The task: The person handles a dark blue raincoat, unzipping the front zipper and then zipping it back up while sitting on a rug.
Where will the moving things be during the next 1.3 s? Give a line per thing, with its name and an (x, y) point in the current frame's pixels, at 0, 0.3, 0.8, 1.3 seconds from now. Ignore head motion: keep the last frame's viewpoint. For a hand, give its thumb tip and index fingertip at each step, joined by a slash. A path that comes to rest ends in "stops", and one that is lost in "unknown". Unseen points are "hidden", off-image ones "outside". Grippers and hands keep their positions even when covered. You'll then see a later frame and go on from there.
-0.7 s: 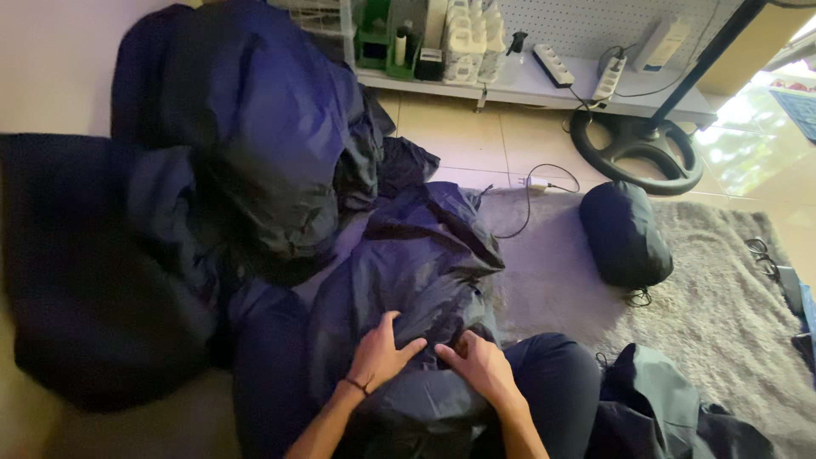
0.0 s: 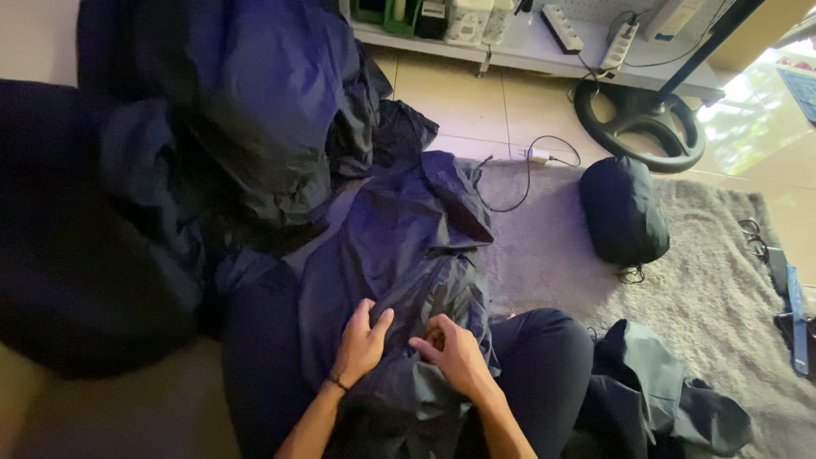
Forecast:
left hand: (389, 312)/(378, 308) (393, 309)/(384, 314) (372, 316)/(365, 321) (394, 330)/(379, 325)
right hand: (411, 344)/(428, 339) (417, 347)/(432, 340) (420, 340)/(427, 339) (453, 372)/(472, 380)

